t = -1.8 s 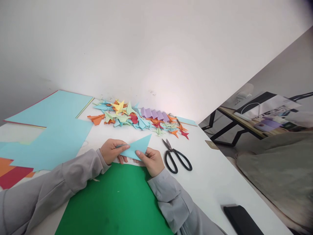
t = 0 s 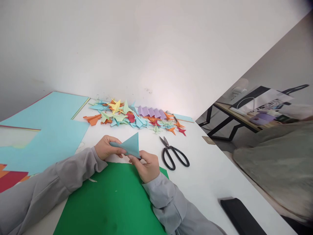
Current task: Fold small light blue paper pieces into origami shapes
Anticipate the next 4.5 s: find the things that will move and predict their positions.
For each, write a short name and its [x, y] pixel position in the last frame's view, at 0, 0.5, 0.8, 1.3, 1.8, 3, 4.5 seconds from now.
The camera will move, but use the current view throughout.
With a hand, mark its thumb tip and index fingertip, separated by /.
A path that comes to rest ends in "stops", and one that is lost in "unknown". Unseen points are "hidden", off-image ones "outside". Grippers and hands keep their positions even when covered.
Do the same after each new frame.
folded light blue paper: [131, 146] [132, 145] [133, 144] [133, 144] [133, 155] [131, 155] [135, 147]
left hand: [127, 154]/[124, 151] [127, 151]/[123, 148] [127, 149]/[124, 148] [128, 149]/[124, 148] [129, 152]/[127, 153] [128, 161]/[125, 159] [129, 153]/[125, 154]
right hand: [130, 155]/[130, 161] [130, 153]/[134, 164] [130, 153]/[135, 166] [131, 151]/[131, 160] [136, 146]/[135, 151] [132, 151]/[133, 154] [128, 155]/[131, 155]

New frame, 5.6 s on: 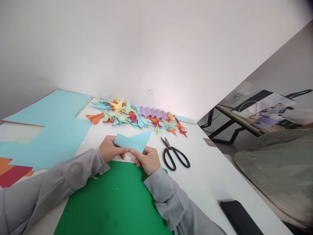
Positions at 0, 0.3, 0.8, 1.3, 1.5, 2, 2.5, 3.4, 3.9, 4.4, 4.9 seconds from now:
left hand: [132, 151]/[126, 150] [132, 150]/[126, 147] [131, 147]/[124, 145] [131, 146]/[126, 147] [133, 151]/[127, 150] [133, 153]/[127, 148] [132, 145]/[128, 142] [128, 148]/[132, 150] [127, 149]/[130, 151] [127, 153]/[133, 155] [124, 148]/[129, 151]
right hand: [129, 150]/[135, 157] [130, 149]/[137, 158] [131, 149]/[141, 159] [136, 145]/[139, 155] [130, 150]/[132, 158] [131, 152]/[133, 163] [134, 149]/[141, 162] [143, 142]/[144, 154] [138, 152]/[137, 147] [133, 154]/[132, 156] [139, 150]/[138, 153]

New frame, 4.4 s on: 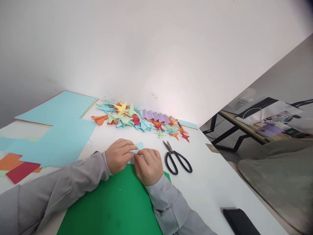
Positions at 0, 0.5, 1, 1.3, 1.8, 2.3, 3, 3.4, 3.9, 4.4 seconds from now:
folded light blue paper: [138, 147] [136, 146] [133, 143] [136, 147] [140, 146] [138, 149] [136, 145] [136, 148] [136, 150] [138, 151]
left hand: [130, 154]/[136, 157] [128, 149]/[132, 152] [126, 146]/[129, 149] [129, 152]/[134, 154] [136, 157]/[136, 154] [130, 148]/[131, 148] unknown
right hand: [136, 156]/[135, 157] [142, 152]/[141, 155] [150, 150]/[148, 152] [137, 155]/[134, 153] [138, 155]/[135, 156] [142, 154]/[139, 157] [143, 153]/[139, 153] [141, 151]/[143, 143] [145, 150]/[140, 150] [146, 151]/[141, 150]

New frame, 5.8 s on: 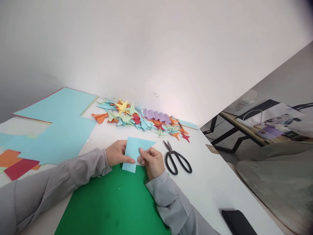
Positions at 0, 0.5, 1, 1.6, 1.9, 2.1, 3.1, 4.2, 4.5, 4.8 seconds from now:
folded light blue paper: [135, 149] [134, 152] [138, 148] [144, 144] [144, 144] [149, 143] [145, 144] [139, 140] [139, 141] [137, 142]
left hand: [137, 164]/[141, 152] [136, 167]/[140, 154] [137, 162]/[136, 156] [137, 162]/[135, 155] [136, 163]/[136, 155] [135, 161]/[136, 151] [139, 162]/[131, 164] [138, 157]/[132, 157] [137, 151]/[130, 156] [134, 141]/[128, 147]
right hand: [140, 148]/[145, 157] [152, 141]/[154, 151] [156, 140]/[154, 150] [141, 147]/[143, 158] [142, 146]/[144, 157] [146, 144]/[147, 156] [143, 145]/[145, 157] [131, 158]/[131, 161] [131, 160]/[132, 161] [130, 163]/[137, 167]

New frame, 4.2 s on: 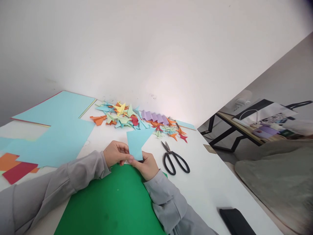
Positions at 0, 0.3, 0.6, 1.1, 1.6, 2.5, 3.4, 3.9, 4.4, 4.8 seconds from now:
folded light blue paper: [137, 142] [136, 142] [135, 143] [133, 144] [132, 135] [124, 139] [119, 134] stops
black-handled scissors: [172, 156] [172, 156] [172, 156] [172, 156] [172, 156] [172, 156] [171, 156] [155, 154] [149, 157] [145, 162]
left hand: [135, 158]/[130, 158] [135, 152]/[128, 157] [132, 143]/[126, 148] [127, 136]/[122, 141] [123, 135]/[122, 134] [131, 145]/[132, 140] [126, 140]/[126, 133] [125, 140]/[125, 135] [127, 141]/[127, 135] [125, 139]/[124, 137]
right hand: [129, 159]/[129, 162] [129, 161]/[130, 162] [128, 164]/[135, 168] [127, 165]/[136, 167] [144, 146]/[144, 153] [142, 147]/[138, 156] [167, 157]/[168, 147] [152, 154]/[157, 148] [149, 156]/[143, 146] [156, 149]/[132, 153]

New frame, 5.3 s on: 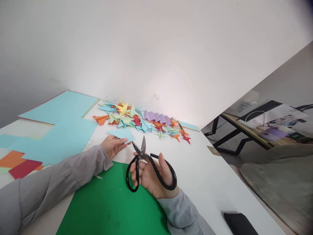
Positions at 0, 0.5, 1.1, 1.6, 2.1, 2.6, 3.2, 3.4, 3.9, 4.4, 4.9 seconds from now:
folded light blue paper: [122, 134] [125, 136] [122, 138] [122, 139] [121, 139] [122, 141] [121, 141] [120, 141] [119, 139] [124, 141] [124, 141]
left hand: [129, 139]/[127, 139] [132, 144]/[130, 138] [135, 147]/[135, 147] [134, 145]/[138, 150] [135, 145]/[138, 145] [134, 149]/[138, 151] [134, 151]/[139, 152] [133, 151]/[139, 152] [131, 149]/[138, 151] [133, 147]/[140, 150] [133, 146]/[140, 150]
right hand: [158, 151]/[134, 154] [148, 157]/[136, 155] [154, 152]/[134, 148] [156, 152]/[135, 150] [158, 151]/[135, 146] [157, 152]/[135, 147] [161, 151]/[131, 149] [161, 151]/[131, 150] [161, 150]/[133, 148] stops

